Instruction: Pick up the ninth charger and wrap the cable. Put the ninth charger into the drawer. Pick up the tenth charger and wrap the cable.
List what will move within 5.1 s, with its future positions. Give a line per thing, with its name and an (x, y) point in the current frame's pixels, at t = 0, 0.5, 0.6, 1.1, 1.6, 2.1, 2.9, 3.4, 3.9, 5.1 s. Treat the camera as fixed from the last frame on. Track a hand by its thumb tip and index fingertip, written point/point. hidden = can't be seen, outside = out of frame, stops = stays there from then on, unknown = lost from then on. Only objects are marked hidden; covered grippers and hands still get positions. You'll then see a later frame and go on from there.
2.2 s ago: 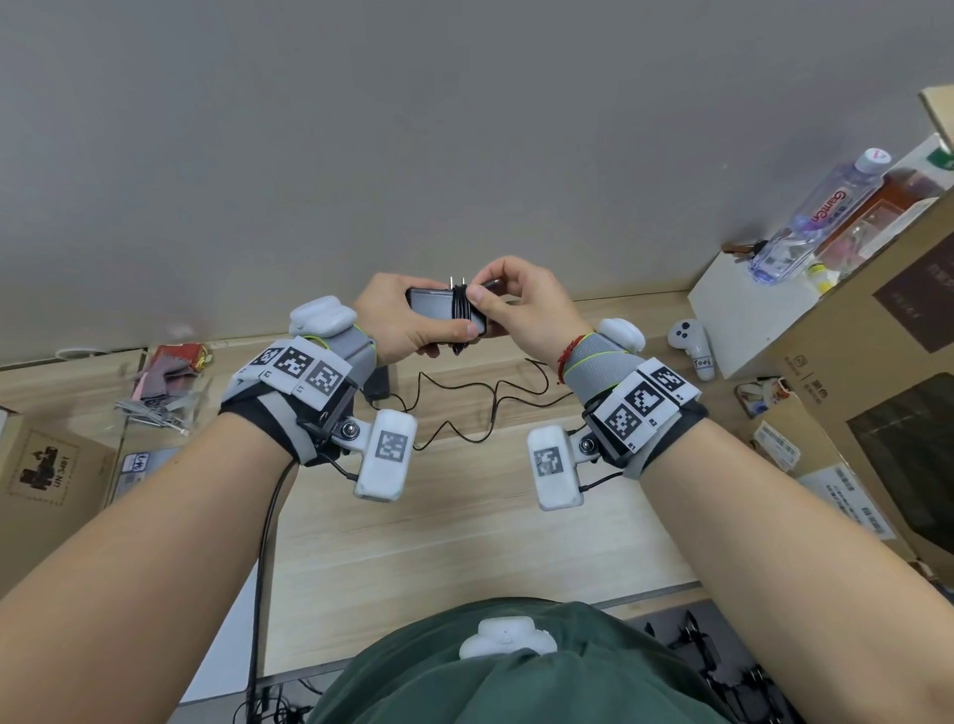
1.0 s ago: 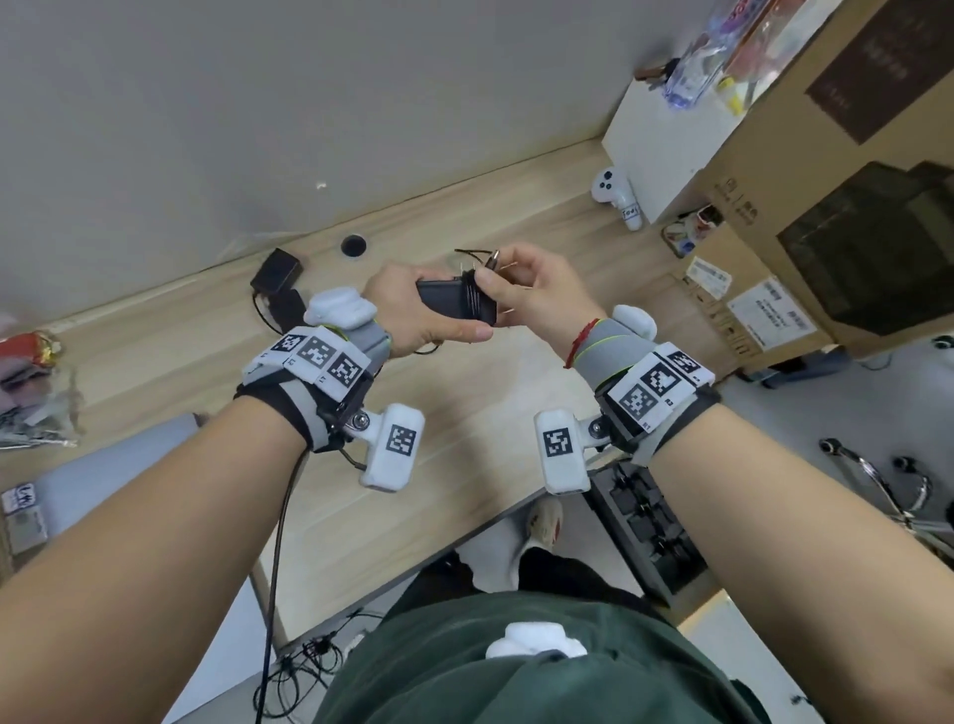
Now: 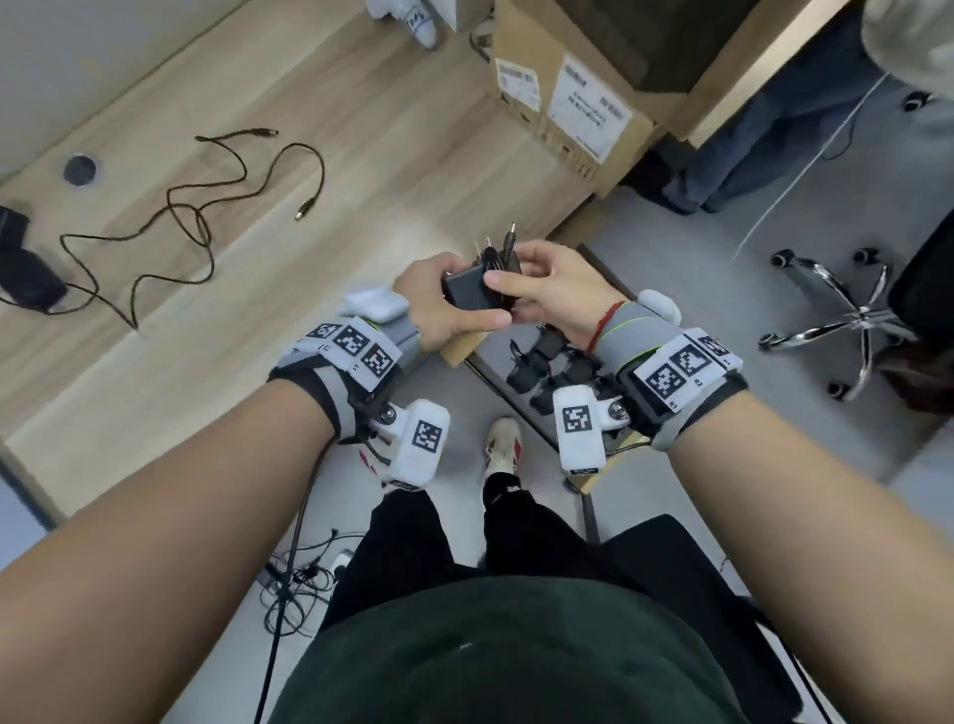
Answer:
black charger with cable: (477, 284) (554, 347) (561, 350) (599, 299) (588, 304) (591, 305) hidden hidden hidden hidden
black charger with cable: (30, 279) (30, 279) (30, 279) (30, 279) (30, 279) (30, 279) (30, 279) (30, 279) (30, 279) (207, 305)
black charger with cable: (10, 228) (10, 228) (10, 228) (10, 228) (10, 228) (10, 228) (10, 228) (10, 228) (10, 228) (100, 280)
left hand: (506, 313)/(477, 281) (555, 381)/(556, 349) (554, 379)/(553, 344) (549, 396)/(544, 370) (560, 380)/(542, 330) (564, 388)/(546, 337) (536, 323)/(536, 336) (212, 274)/(204, 299) outside (175, 339)/(164, 336)
right hand: (484, 275)/(493, 260) (552, 353)/(558, 331) (561, 353)/(565, 333) (595, 314)/(608, 290) (592, 312)/(600, 291) (596, 319)/(606, 299) (556, 290)/(543, 291) (281, 222)/(279, 229) (16, 266)/(7, 262) (249, 341)/(279, 341)

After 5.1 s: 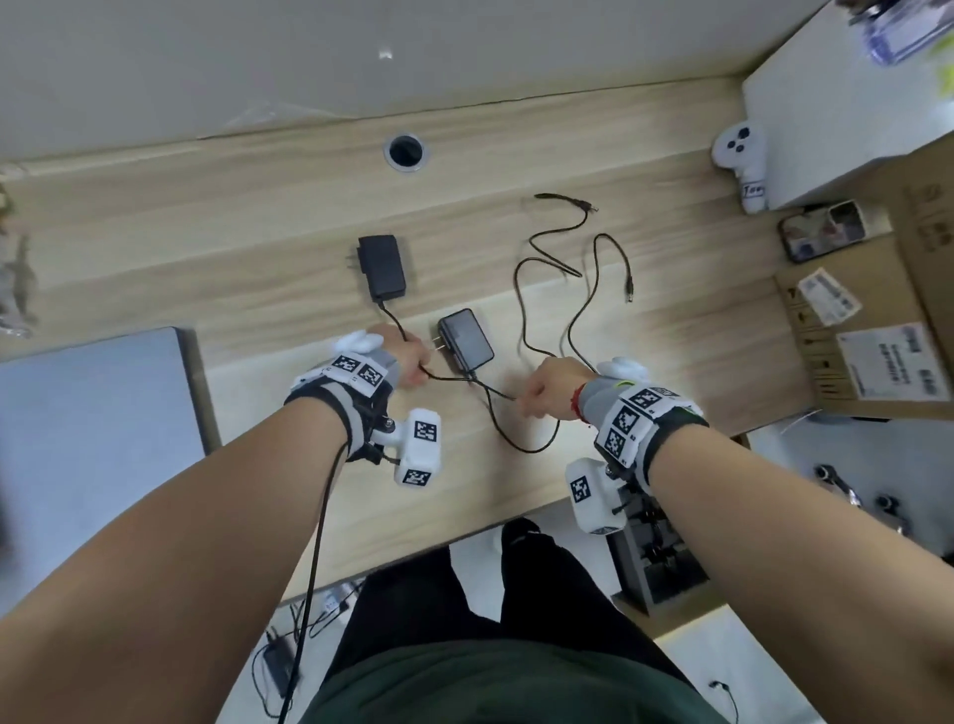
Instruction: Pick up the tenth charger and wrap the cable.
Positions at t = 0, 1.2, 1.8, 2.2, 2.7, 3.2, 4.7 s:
black charger with cable: (465, 339) (546, 126) (584, 145) (572, 152) (514, 138) (517, 192) (512, 173)
black charger with cable: (382, 266) hidden (481, 383) stops
left hand: (421, 355)/(422, 353) (604, 155)/(613, 169) (774, 79)/(694, 131) (813, 98)/(744, 130) (763, 47)/(647, 119) (684, 224)/(579, 177) (697, 247)/(615, 215)
right hand: (514, 408)/(531, 417) (689, 364)/(680, 378) (771, 147)/(772, 193) (794, 126)/(716, 189) (696, 169)/(635, 202) (732, 201)/(756, 238) (730, 187)/(746, 224)

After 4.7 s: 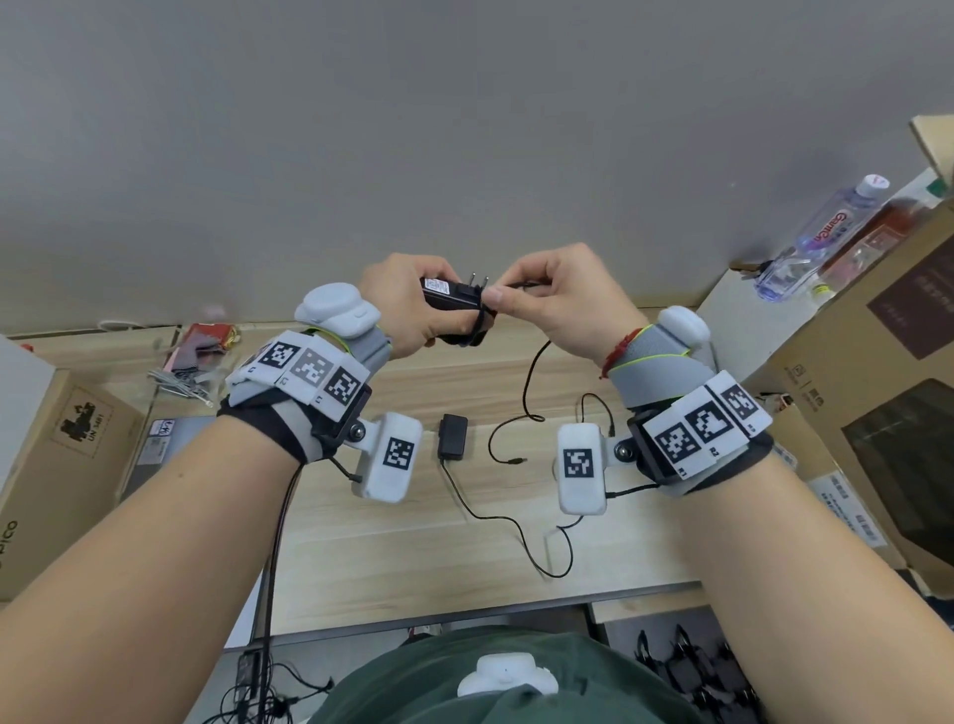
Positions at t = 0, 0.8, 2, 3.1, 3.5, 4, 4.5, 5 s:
black charger with cable: (455, 306) (466, 276) (479, 283) (478, 288) (424, 264) (431, 295) (446, 286) (467, 283)
left hand: (489, 316)/(462, 305) (501, 270)/(469, 271) (509, 288)/(480, 280) (505, 298)/(478, 285) (458, 247)/(425, 257) (462, 280)/(428, 273) (447, 273)/(448, 262) (480, 281)/(466, 257)
right hand: (483, 293)/(493, 305) (492, 295)/(499, 326) (497, 274)/(510, 309) (497, 271)/(501, 300) (462, 324)/(456, 337) (465, 298)/(454, 289) (464, 296)/(485, 264) (483, 283)/(505, 287)

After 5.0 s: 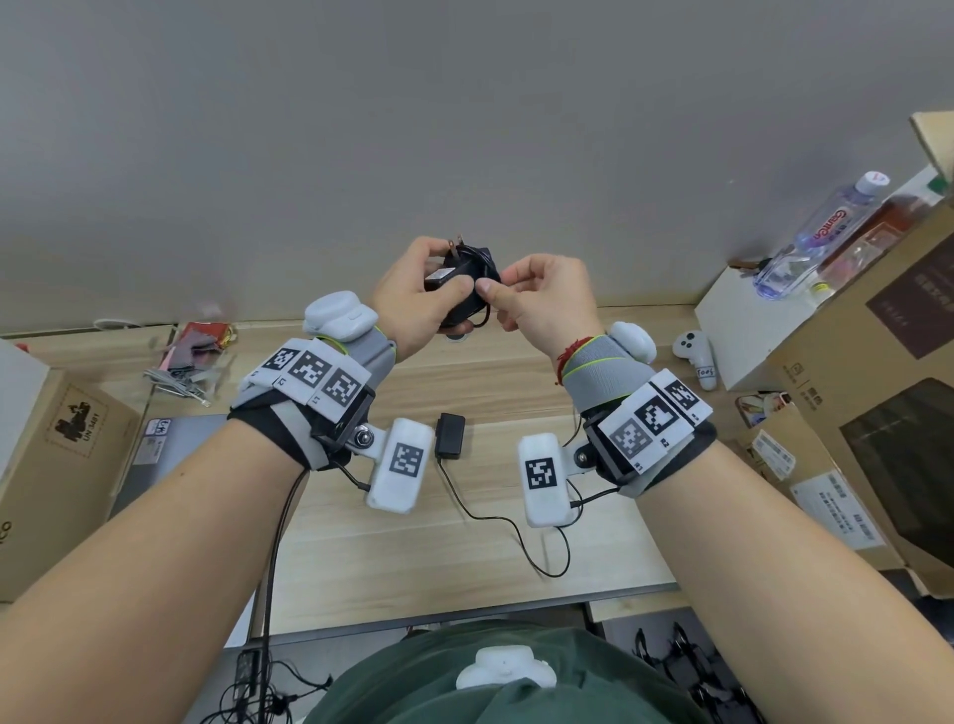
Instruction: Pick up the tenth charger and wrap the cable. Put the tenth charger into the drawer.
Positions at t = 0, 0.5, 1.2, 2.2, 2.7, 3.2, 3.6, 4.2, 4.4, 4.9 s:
black charger with cable: (462, 282) (464, 291) (457, 298) (547, 398) (673, 543) (699, 674) (650, 638) (631, 630) (631, 629) (669, 643)
left hand: (475, 280)/(461, 256) (460, 280)/(466, 266) (475, 260)/(479, 285) (573, 410)/(565, 397) (681, 552)/(674, 531) (671, 685)/(670, 647) (632, 688)/(633, 671) (620, 679)/(629, 669) (628, 681)/(634, 672) (665, 663)/(676, 663)
right hand: (479, 282)/(501, 286) (484, 275)/(492, 264) (508, 260)/(513, 266) (573, 373)/(583, 379) (703, 530)/(693, 537) (706, 674)/(714, 664) (656, 640)/(668, 622) (632, 630)/(649, 618) (631, 637)/(654, 623) (685, 638)/(681, 637)

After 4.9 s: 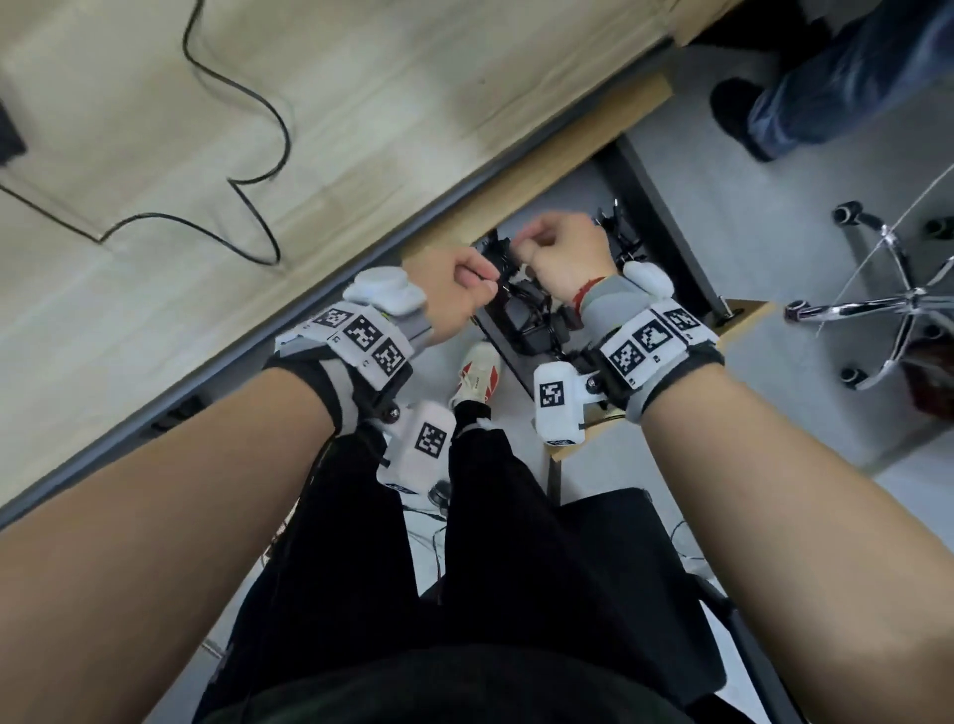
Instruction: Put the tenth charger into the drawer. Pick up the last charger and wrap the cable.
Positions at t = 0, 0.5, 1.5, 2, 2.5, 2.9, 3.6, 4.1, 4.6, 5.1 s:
black charger with cable: (7, 134) (7, 134) outside outside hidden hidden hidden hidden hidden hidden
left hand: (489, 289)/(500, 283) (64, 116)/(43, 94) outside unknown
right hand: (516, 244)/(514, 246) (113, 43)/(121, 54) outside outside unknown

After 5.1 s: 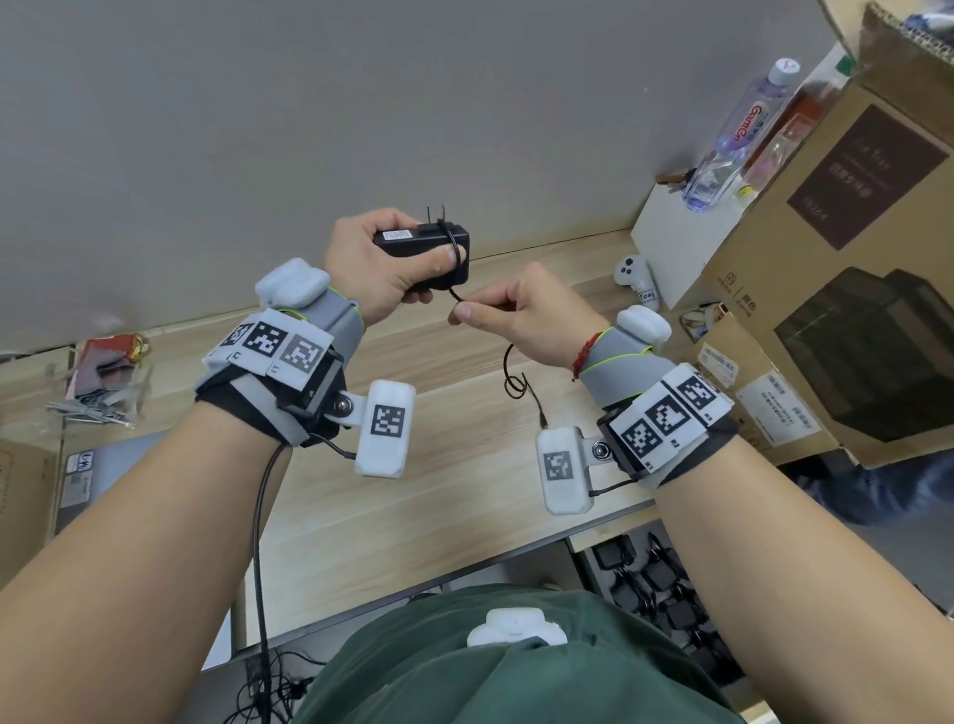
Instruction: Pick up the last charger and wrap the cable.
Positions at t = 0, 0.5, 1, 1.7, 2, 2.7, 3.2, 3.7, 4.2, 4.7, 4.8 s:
black charger with cable: (425, 254) (444, 289) (468, 278) (432, 271) (456, 298) (441, 251) (446, 295) (478, 282) (420, 233) (434, 263) (433, 262)
left hand: (456, 254)/(430, 246) (471, 303)/(450, 282) (494, 291)/(475, 272) (464, 278)/(428, 261) (472, 315)/(451, 290) (473, 253)/(435, 245) (463, 307)/(441, 287) (499, 295)/(473, 273) (460, 219)/(422, 226) (450, 265)/(424, 258) (451, 263)/(423, 257)
right hand: (455, 304)/(451, 316) (464, 261)/(483, 274) (487, 241)/(495, 276) (463, 285)/(465, 294) (469, 254)/(486, 259) (464, 289)/(460, 307) (474, 266)/(481, 269) (491, 239)/(494, 259) (470, 293)/(459, 305) (464, 286)/(457, 281) (467, 284)/(456, 278)

